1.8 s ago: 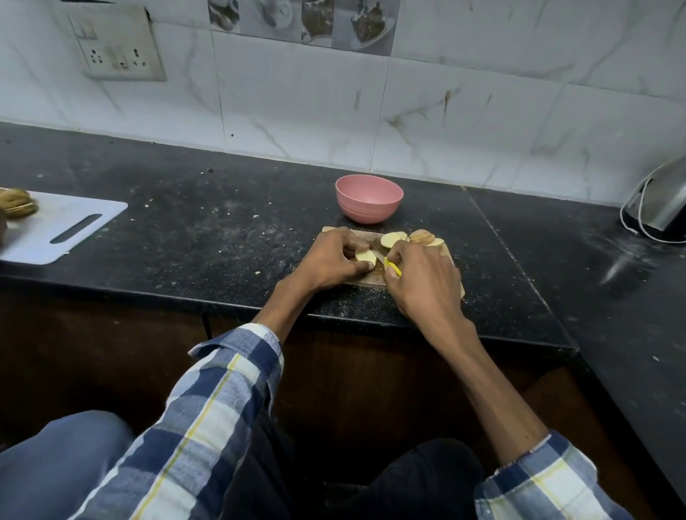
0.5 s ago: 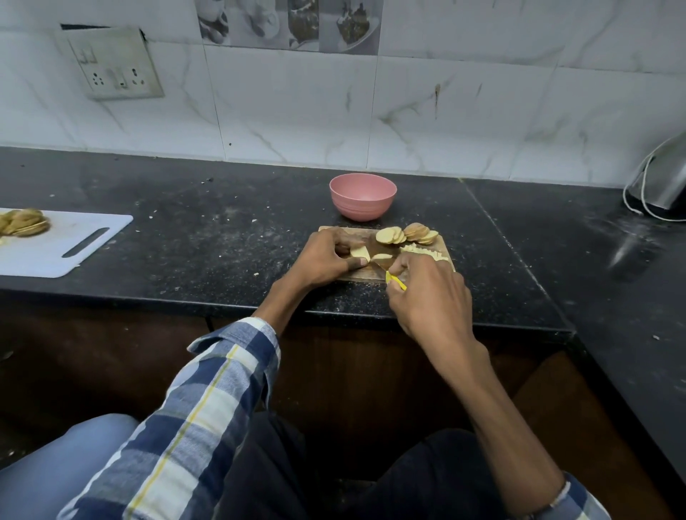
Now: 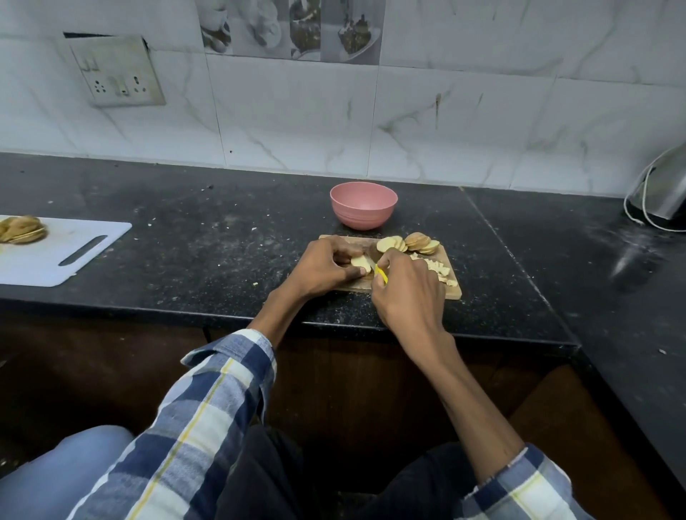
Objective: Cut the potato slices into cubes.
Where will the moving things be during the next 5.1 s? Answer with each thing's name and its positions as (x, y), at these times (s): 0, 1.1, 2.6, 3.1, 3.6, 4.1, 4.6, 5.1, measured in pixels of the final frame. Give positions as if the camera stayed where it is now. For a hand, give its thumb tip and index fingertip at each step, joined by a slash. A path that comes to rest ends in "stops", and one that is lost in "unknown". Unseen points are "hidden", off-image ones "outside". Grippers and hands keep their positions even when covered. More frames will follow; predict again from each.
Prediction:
yellow-handled knife: (377, 270) (385, 290) (380, 290) (370, 267) (368, 274) (373, 281) (360, 266) (361, 277)
left hand: (360, 272)/(360, 255) (363, 272)/(358, 255) (357, 271)/(354, 256) (354, 271)/(353, 257) (356, 269)/(352, 259) (350, 267)/(351, 257) stops
right hand: (378, 273)/(382, 260) (389, 293)/(391, 279) (384, 294)/(387, 280) (365, 270)/(375, 255) (369, 284)/(375, 265) (375, 284)/(380, 271) (359, 272)/(364, 258) (362, 290)/(370, 264)

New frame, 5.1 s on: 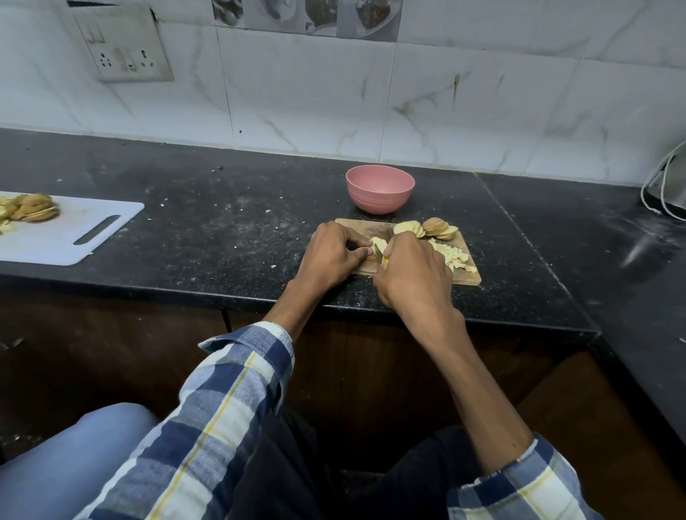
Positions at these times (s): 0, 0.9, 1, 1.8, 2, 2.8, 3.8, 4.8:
yellow-handled knife: (384, 261) (383, 267) (381, 260) (415, 223) (405, 235) (399, 223) (401, 233) (420, 240)
left hand: (365, 250)/(368, 245) (366, 251)/(370, 245) (365, 250)/(370, 245) (361, 256)/(392, 245) (365, 255)/(390, 248) (382, 256)/(385, 245) (383, 255)/(388, 239) (387, 250)/(386, 237)
right hand: (385, 274)/(392, 249) (384, 277)/(393, 254) (382, 269)/(392, 246) (410, 244)/(423, 239) (412, 249)/(417, 240) (399, 240)/(396, 248) (407, 243)/(401, 249) (423, 243)/(425, 238)

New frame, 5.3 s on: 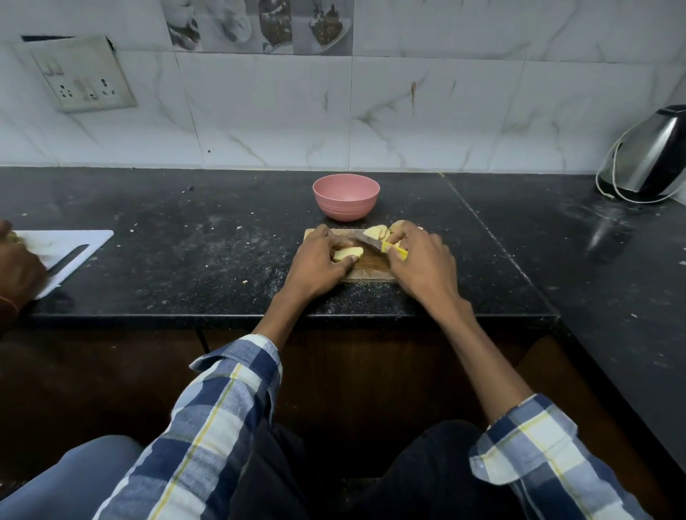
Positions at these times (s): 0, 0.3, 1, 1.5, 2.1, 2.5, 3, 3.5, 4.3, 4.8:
yellow-handled knife: (386, 247) (405, 229) (421, 231) (406, 230) (388, 242) (401, 235) (407, 233) (398, 237) (387, 240) (411, 236)
left hand: (356, 256)/(353, 243) (375, 257)/(371, 249) (397, 263)/(394, 265) (357, 238)/(358, 235) (336, 247)/(356, 240) (355, 242)/(367, 237) (379, 250)/(385, 250) (359, 242)/(360, 239) (362, 251)/(356, 251) (387, 240)/(391, 245)
right hand: (390, 249)/(392, 241) (408, 232)/(407, 228) (429, 234)/(426, 234) (412, 232)/(410, 230) (393, 244)/(393, 237) (406, 237)/(407, 233) (411, 237)/(412, 235) (402, 241)/(401, 236) (394, 242)/(392, 234) (417, 238)/(418, 230)

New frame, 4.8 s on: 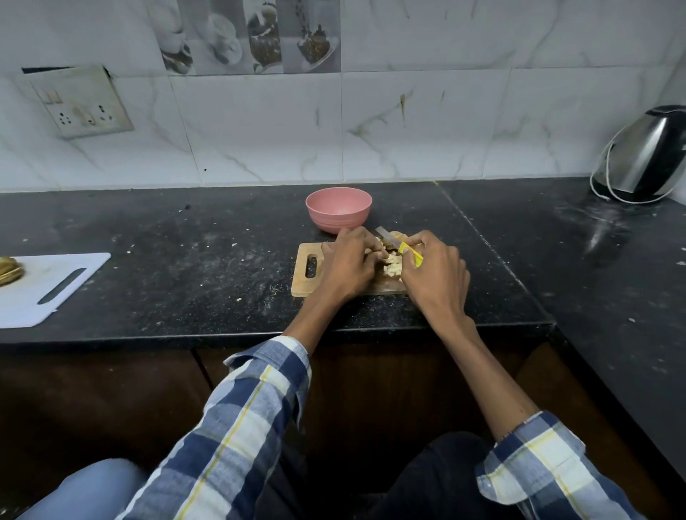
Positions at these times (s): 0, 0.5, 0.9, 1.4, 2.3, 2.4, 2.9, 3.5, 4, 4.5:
yellow-handled knife: (402, 248) (377, 261) (370, 273) (363, 273) (368, 287) (369, 283) (357, 276) (361, 287) (361, 274) (352, 277)
left hand: (379, 252)/(383, 257) (335, 269)/(344, 256) (344, 274)/(345, 256) (346, 273)/(337, 264) (347, 270)/(341, 258) (347, 271)/(341, 259) (345, 272)/(341, 261) (345, 270)/(342, 260) (342, 272)/(340, 261) (340, 273)/(339, 263)
right hand: (408, 250)/(409, 241) (385, 263)/(384, 254) (376, 277)/(377, 272) (366, 276)/(368, 266) (371, 291)/(375, 281) (370, 289)/(375, 278) (358, 279)/(359, 265) (364, 292)/(364, 275) (364, 278)/(365, 265) (357, 286)/(357, 265)

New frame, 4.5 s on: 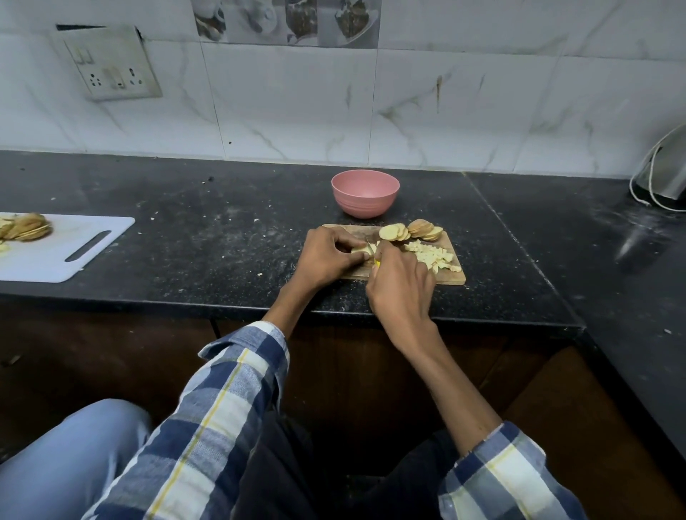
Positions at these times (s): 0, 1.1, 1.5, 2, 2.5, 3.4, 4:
right hand: (381, 271)/(382, 250) (380, 267)/(383, 253) (378, 265)/(377, 252) (389, 266)/(392, 254) (374, 259)/(374, 246) (384, 255)/(387, 243) (383, 265)/(387, 256)

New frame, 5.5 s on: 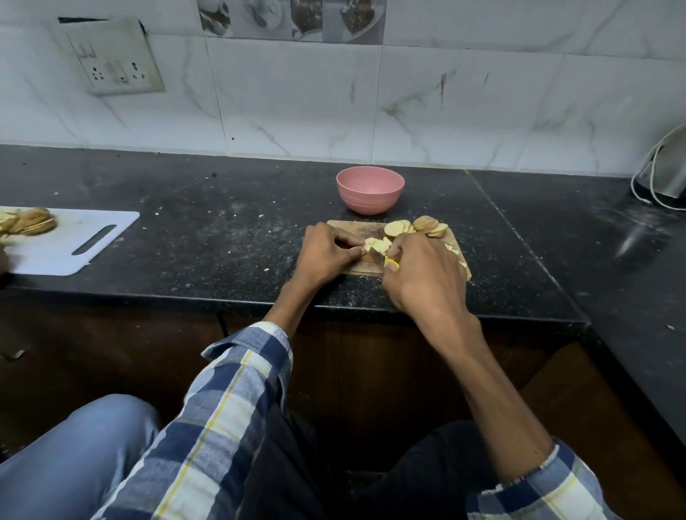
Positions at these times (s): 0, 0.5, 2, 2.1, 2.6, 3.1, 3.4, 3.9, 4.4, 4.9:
yellow-handled knife: (388, 262) (373, 258) (467, 203) (458, 210) (447, 217) stops
small stack of potato slices: (375, 246) (370, 244) (385, 244) (392, 244) (427, 247) (434, 249) (427, 246) stops
round potato slice: (396, 227) (396, 227) (396, 227) (396, 227) (396, 227) hidden hidden hidden (398, 227) (382, 233)
left hand: (361, 252)/(361, 244) (358, 252)/(359, 248) (384, 254)/(383, 235) (389, 255)/(387, 238) (422, 256)/(417, 242) (436, 251)/(428, 243) (422, 237)/(424, 238) (413, 227)/(420, 223) (407, 224)/(397, 215) (397, 242)/(393, 221)
right hand: (393, 267)/(395, 253) (376, 262)/(380, 246) (466, 212)/(471, 209) (461, 216)/(465, 214) (454, 223)/(457, 221) (450, 223)/(454, 220) stops

